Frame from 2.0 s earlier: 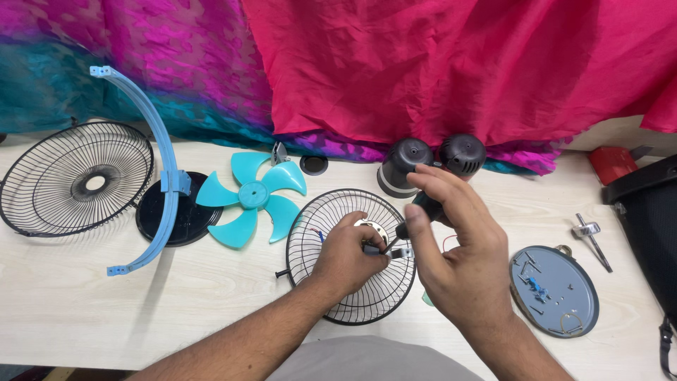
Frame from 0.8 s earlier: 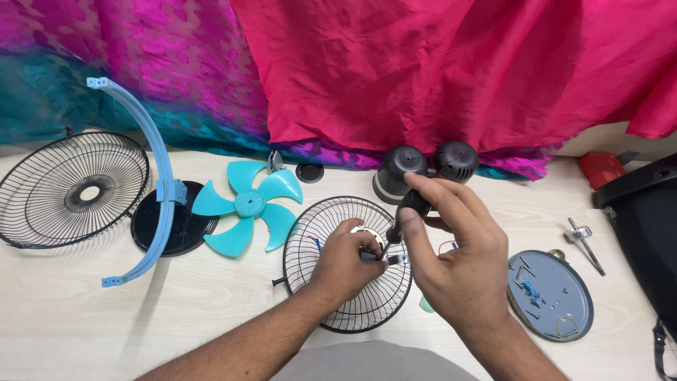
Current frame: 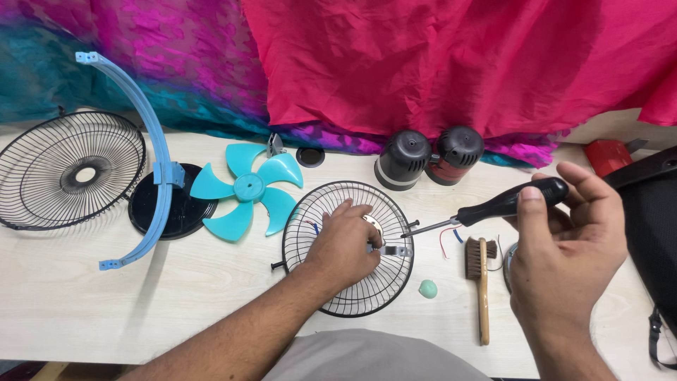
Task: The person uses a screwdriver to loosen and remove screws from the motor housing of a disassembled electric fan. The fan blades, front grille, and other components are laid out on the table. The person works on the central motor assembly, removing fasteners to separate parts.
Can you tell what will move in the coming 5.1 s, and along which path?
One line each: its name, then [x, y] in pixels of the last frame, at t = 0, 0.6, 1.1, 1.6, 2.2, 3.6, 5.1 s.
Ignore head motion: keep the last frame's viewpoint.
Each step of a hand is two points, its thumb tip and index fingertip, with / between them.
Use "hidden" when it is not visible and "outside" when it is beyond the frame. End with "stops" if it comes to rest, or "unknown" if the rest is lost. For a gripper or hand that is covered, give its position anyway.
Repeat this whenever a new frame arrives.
black-handled screwdriver: [481, 213] [451, 221] [431, 220] [428, 219] [417, 219] [400, 213] [410, 215]
right hand: [530, 190]/[562, 166] [486, 210]/[515, 183] [457, 212]/[481, 184] [452, 212]/[475, 182] [435, 209]/[449, 175] [408, 205]/[408, 163] [437, 200]/[434, 161]

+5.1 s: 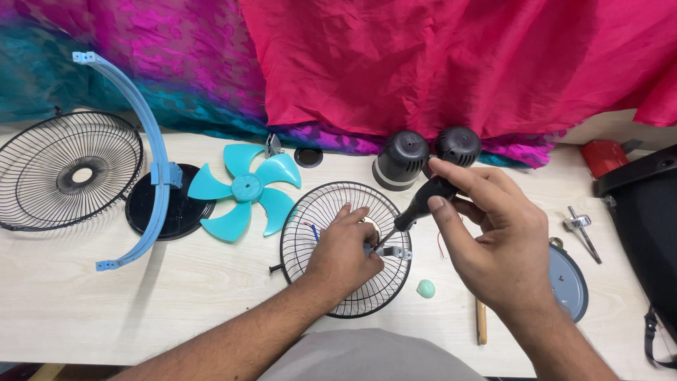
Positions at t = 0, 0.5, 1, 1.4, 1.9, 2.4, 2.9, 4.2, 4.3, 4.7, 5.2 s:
black-handled screwdriver: [409, 217] [407, 220] [414, 223] [415, 220] [408, 222] [416, 223] [405, 225] [408, 199] [409, 200] [406, 206] [407, 208]
left hand: [372, 260]/[370, 251] [372, 259]/[368, 253] [373, 258]/[369, 250] [372, 255]/[371, 246] [372, 260]/[371, 251] [375, 257]/[372, 248] [374, 260]/[371, 253] [376, 250]/[373, 221] [375, 253]/[373, 224] stops
right hand: [435, 202]/[432, 163] [432, 216]/[428, 174] [428, 219]/[432, 179] [442, 212]/[434, 175] [427, 216]/[426, 175] [440, 218]/[445, 174] [416, 218]/[421, 174] [428, 179]/[433, 145] [436, 183]/[433, 146] [412, 197]/[422, 161] [427, 198]/[425, 161]

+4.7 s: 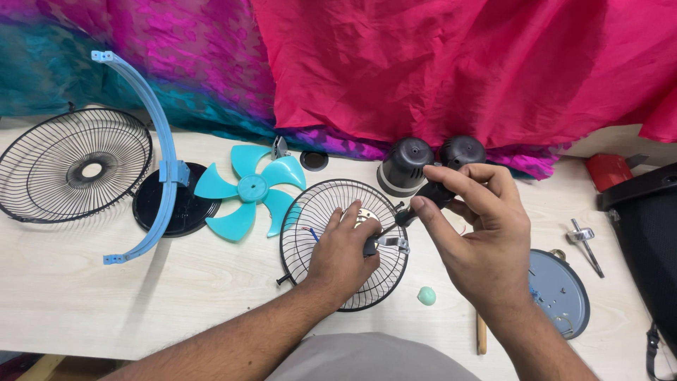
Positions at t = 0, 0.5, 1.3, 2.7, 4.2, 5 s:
black-handled screwdriver: [409, 214] [410, 216] [403, 213] [405, 210] [403, 219] [429, 231]
right hand: [416, 205]/[426, 171] [430, 207]/[430, 171] [415, 200]/[417, 166] [425, 198]/[422, 162] [412, 205]/[420, 178] [448, 194]/[467, 155]

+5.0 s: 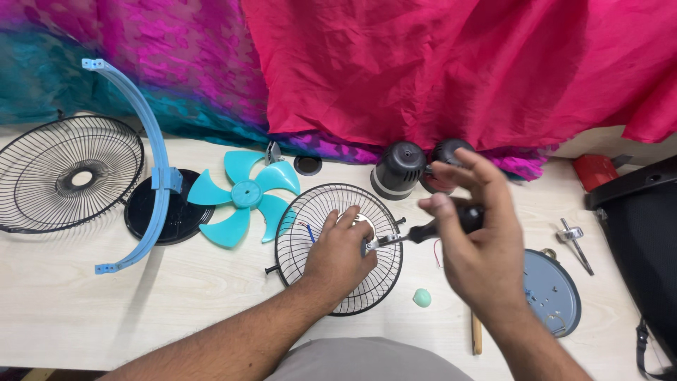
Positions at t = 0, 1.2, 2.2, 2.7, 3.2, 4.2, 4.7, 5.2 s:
black-handled screwdriver: [425, 232] [425, 309] [431, 267] [428, 190] [419, 194] [404, 190] [402, 189] [398, 189]
left hand: [370, 257]/[367, 239] [372, 262]/[359, 238] [373, 242]/[355, 197] [373, 255]/[366, 221] [373, 257]/[361, 232] [374, 256]/[358, 221] [375, 254]/[365, 228] [375, 255]/[363, 229]
right hand: [444, 195]/[461, 156] [378, 251]/[381, 269] [426, 213]/[430, 203] [456, 160]/[470, 144] [438, 169]/[454, 155] [415, 170]/[427, 140] [405, 165]/[414, 138] [407, 166]/[409, 142]

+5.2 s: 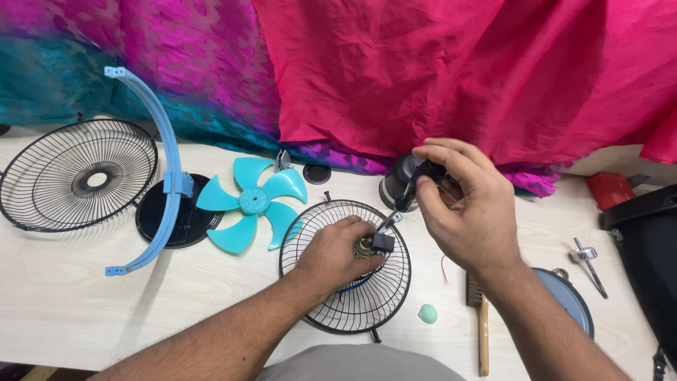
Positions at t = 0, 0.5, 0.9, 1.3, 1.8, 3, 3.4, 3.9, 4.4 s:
black-handled screwdriver: [407, 198] [417, 198] [400, 203] [416, 197] [413, 200] [402, 207] [407, 208] [410, 215] [406, 218]
right hand: [417, 176]/[420, 153] [433, 175]/[436, 152] [413, 189]/[417, 167] [426, 183]/[447, 168] [421, 179]/[452, 183] [410, 219]/[398, 194] [407, 202]/[417, 185] [411, 197]/[436, 215] [404, 191]/[432, 211]

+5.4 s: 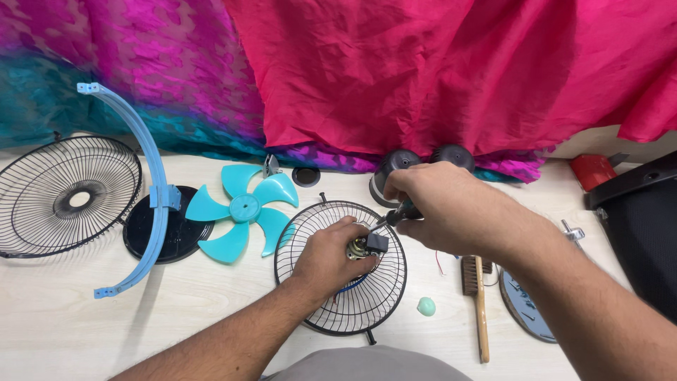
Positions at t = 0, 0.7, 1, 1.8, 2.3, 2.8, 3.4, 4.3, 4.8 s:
black-handled screwdriver: [399, 214] [402, 216] [412, 216] [394, 204] [390, 206] [396, 206] [400, 209] [406, 202] [408, 201]
right hand: [394, 221]/[394, 206] [406, 216]/[413, 208] [423, 198]/[435, 206] [387, 180]/[418, 162] [391, 189]/[392, 155] [401, 184]/[405, 162] [405, 182]/[412, 163] [428, 178]/[424, 153] [432, 181]/[427, 154]

